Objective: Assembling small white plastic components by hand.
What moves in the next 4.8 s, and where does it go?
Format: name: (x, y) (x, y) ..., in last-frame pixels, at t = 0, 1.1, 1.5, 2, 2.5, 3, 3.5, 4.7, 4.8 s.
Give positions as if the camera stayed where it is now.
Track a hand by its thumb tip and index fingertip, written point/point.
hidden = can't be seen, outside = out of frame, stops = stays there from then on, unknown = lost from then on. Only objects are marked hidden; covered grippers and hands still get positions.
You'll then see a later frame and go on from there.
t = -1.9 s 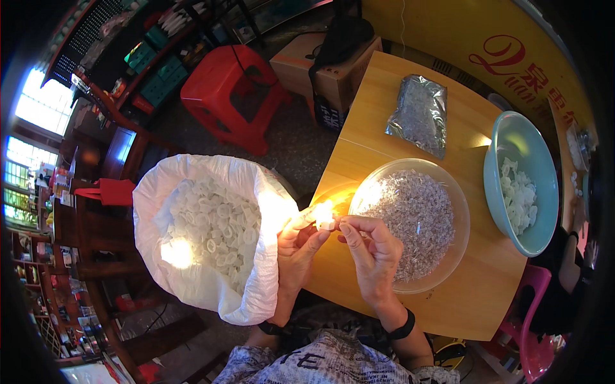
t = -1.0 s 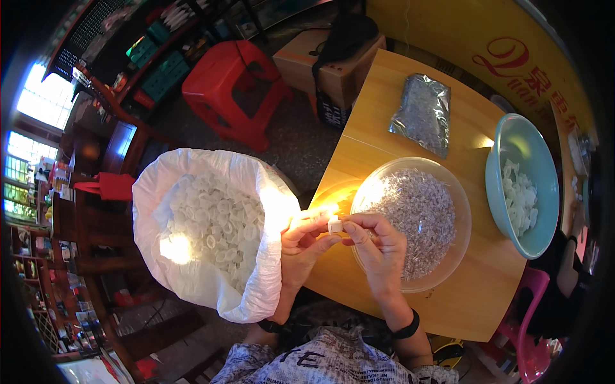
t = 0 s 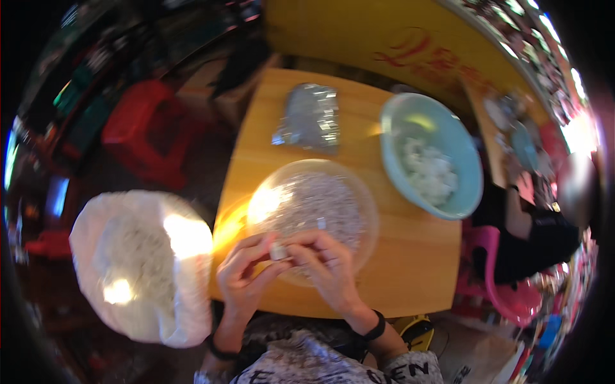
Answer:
small white plastic cap: hidden hidden hidden (124, 294) hidden hidden hidden (273, 230) (273, 229)
tiny clear bulb with wire leads: hidden hidden hidden hidden (318, 229) (291, 225) (282, 233) stops
left hand: (287, 271)/(269, 241) (152, 212)/(145, 195) (163, 207)/(156, 189) (129, 296)/(115, 274) (296, 253)/(299, 243) (283, 235)/(286, 226) (278, 238)/(279, 230) (278, 238)/(276, 211) (278, 238)/(275, 211)
right hand: (297, 249)/(295, 243) (335, 220)/(338, 209) (295, 240)/(298, 230) (314, 226)/(313, 223) (329, 225)/(330, 222) (301, 224)/(304, 215) (288, 240)/(290, 226) (298, 233)/(298, 225) (293, 235)/(292, 227)

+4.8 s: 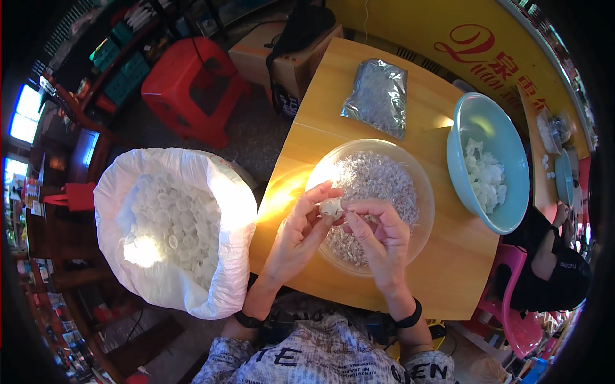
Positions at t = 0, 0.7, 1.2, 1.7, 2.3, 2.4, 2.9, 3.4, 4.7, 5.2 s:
small white plastic cap: (331, 208) (297, 199) (298, 202) (299, 203) (300, 206) (300, 207) (308, 213) (329, 224) hidden hidden
tiny clear bulb with wire leads: (344, 211) (309, 198) (309, 201) (310, 202) (311, 205) (312, 206) (318, 213) hidden hidden hidden
left hand: (335, 219)/(336, 189) (290, 208)/(291, 196) (295, 212)/(290, 191) (295, 212)/(291, 193) (301, 220)/(293, 200) (303, 222)/(293, 200) (308, 229)/(301, 204) (327, 237)/(319, 222) (384, 231)/(391, 204) (404, 217)/(408, 200)
right hand: (354, 219)/(354, 210) (316, 208)/(316, 199) (317, 208)/(317, 201) (319, 210)/(317, 203) (321, 207)/(317, 202) (322, 207)/(317, 203) (327, 214)/(323, 208) (344, 225)/(340, 218) (493, 187)/(496, 186) (386, 221)/(391, 205)

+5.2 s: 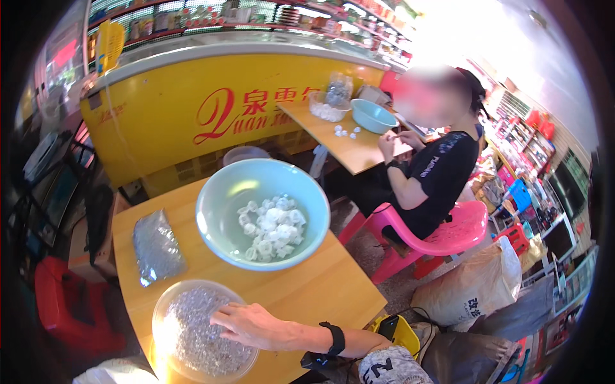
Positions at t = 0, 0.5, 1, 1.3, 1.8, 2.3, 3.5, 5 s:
small white plastic cap: hidden hidden hidden outside (192, 379) (182, 377) (184, 363) (161, 363)
tiny clear bulb with wire leads: hidden hidden hidden hidden (201, 363) (192, 362) (190, 362) (164, 361)
left hand: (248, 307)/(240, 294) outside outside outside (202, 373)/(201, 367) (193, 367)/(189, 364) (190, 371)/(180, 354) (167, 371)/(157, 357)
right hand: (224, 331)/(215, 319) (239, 336)/(230, 331) (235, 326)/(234, 322) (227, 341)/(222, 338) (206, 359)/(204, 356) (198, 364)/(194, 359) (197, 361)/(192, 357) (172, 364)/(167, 358)

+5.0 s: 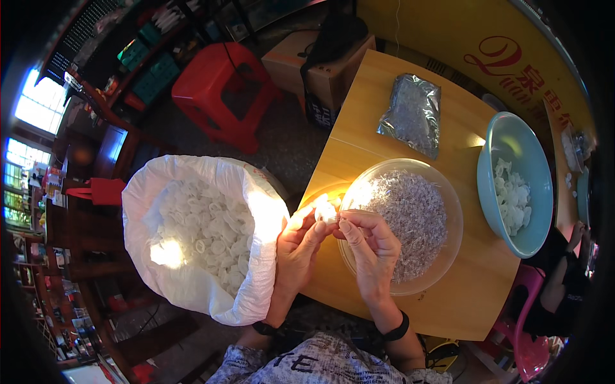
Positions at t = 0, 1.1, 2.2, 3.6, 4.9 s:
small white plastic cap: (326, 214) (335, 224) (424, 248) hidden hidden
tiny clear bulb with wire leads: hidden hidden hidden (406, 224) (366, 239)
left hand: (320, 225)/(321, 203) (333, 239)/(328, 211) (336, 285)/(327, 233) (225, 238)/(224, 221) (355, 238)/(359, 239)
right hand: (344, 228)/(345, 218) (350, 230)/(349, 221) (431, 258)/(435, 252) (414, 229)/(415, 227) (374, 244)/(373, 237)

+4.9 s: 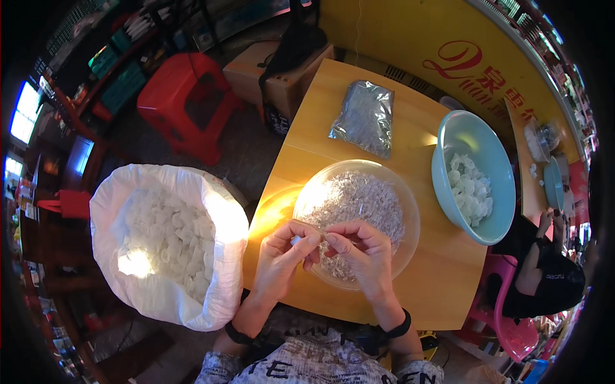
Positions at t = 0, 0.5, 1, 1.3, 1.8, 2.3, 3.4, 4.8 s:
small white plastic cap: (299, 242) (310, 225) (288, 209) (288, 206) (285, 210) (286, 213) (291, 219) (291, 220)
tiny clear bulb with wire leads: (323, 235) (321, 230) (305, 224) (300, 226) (298, 213) (298, 215) (303, 217) (305, 217)
left hand: (312, 235)/(316, 236) (316, 235)/(315, 208) (280, 218)/(289, 202) (279, 214)/(281, 195) (284, 222)/(277, 202) (284, 222)/(279, 203) (291, 232)/(285, 213) (292, 235)/(284, 212)
right hand: (331, 239)/(330, 233) (327, 240)/(327, 231) (317, 237)/(316, 231) (310, 233)/(309, 227) (307, 223)/(308, 215) (306, 224)/(306, 216) (315, 219)/(311, 215) (316, 223)/(314, 216)

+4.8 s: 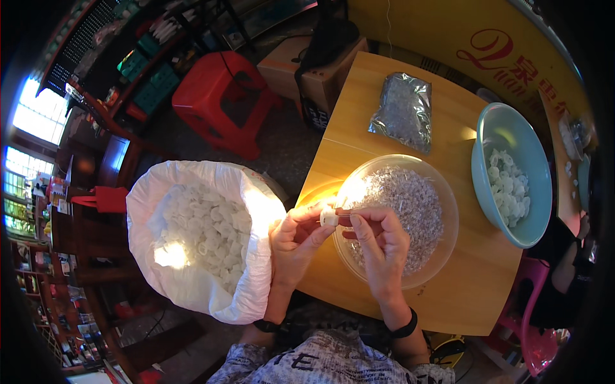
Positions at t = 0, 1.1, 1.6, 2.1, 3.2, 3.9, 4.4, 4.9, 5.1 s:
small white plastic cap: (329, 218) (322, 218) (322, 217) (318, 216) (315, 215) (333, 225) (352, 233) (360, 237) (365, 238)
tiny clear bulb with wire leads: (343, 216) (333, 218) (334, 217) (332, 218) (326, 220) (342, 225) (361, 233) (368, 236) (374, 237)
left hand: (330, 233)/(322, 210) (317, 227)/(312, 211) (322, 232)/(315, 211) (317, 227)/(312, 210) (317, 228)/(310, 209) (332, 237)/(329, 213) (350, 248)/(347, 223) (359, 251)/(358, 229) (363, 252)/(362, 229)
right hand: (354, 222)/(352, 215) (341, 225)/(341, 218) (346, 222)/(343, 217) (340, 225)/(340, 218) (332, 230)/(338, 224) (348, 229)/(348, 221) (368, 235)/(366, 229) (373, 240)/(370, 233) (381, 239)/(376, 232)

